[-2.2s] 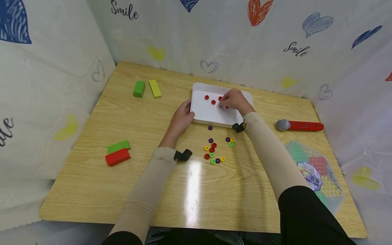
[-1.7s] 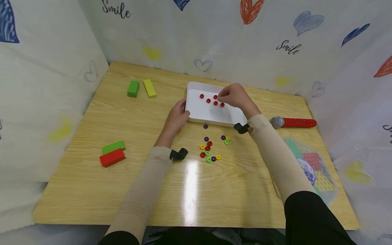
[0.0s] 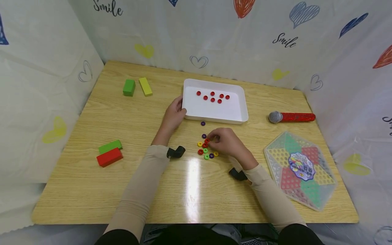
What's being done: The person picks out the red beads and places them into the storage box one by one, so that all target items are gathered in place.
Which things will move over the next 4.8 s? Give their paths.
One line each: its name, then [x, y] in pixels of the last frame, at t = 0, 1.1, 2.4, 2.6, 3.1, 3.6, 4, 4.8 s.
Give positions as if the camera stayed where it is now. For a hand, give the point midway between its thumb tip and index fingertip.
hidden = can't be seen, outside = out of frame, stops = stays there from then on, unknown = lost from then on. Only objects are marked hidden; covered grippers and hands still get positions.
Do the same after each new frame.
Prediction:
red bead: [207, 141] [210, 114] [204, 91] stops
right hand: [206, 143] [209, 116] [203, 92] [203, 92] [203, 93] [207, 87] [212, 103] [204, 143]

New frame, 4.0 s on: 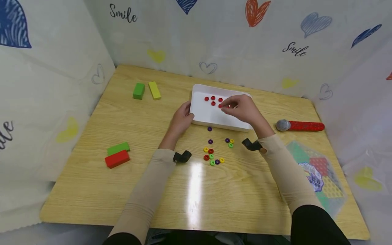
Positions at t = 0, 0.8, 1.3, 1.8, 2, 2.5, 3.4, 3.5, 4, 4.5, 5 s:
red bead: [211, 151] [211, 151] [211, 150] [214, 145] [223, 131] [234, 105] [232, 107] stops
right hand: [221, 109] [212, 148] [210, 152] [214, 146] [223, 133] [234, 104] [232, 106] [232, 107] [233, 105] [227, 116] [208, 155]

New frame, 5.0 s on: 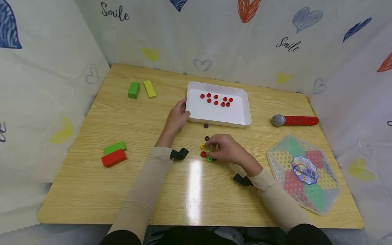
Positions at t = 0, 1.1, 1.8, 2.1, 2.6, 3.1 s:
red bead: [203, 154] [207, 131] [200, 95] [195, 92] [192, 92] [191, 94]
right hand: [204, 152] [205, 133] [197, 96] [193, 93] [189, 91] [188, 94]

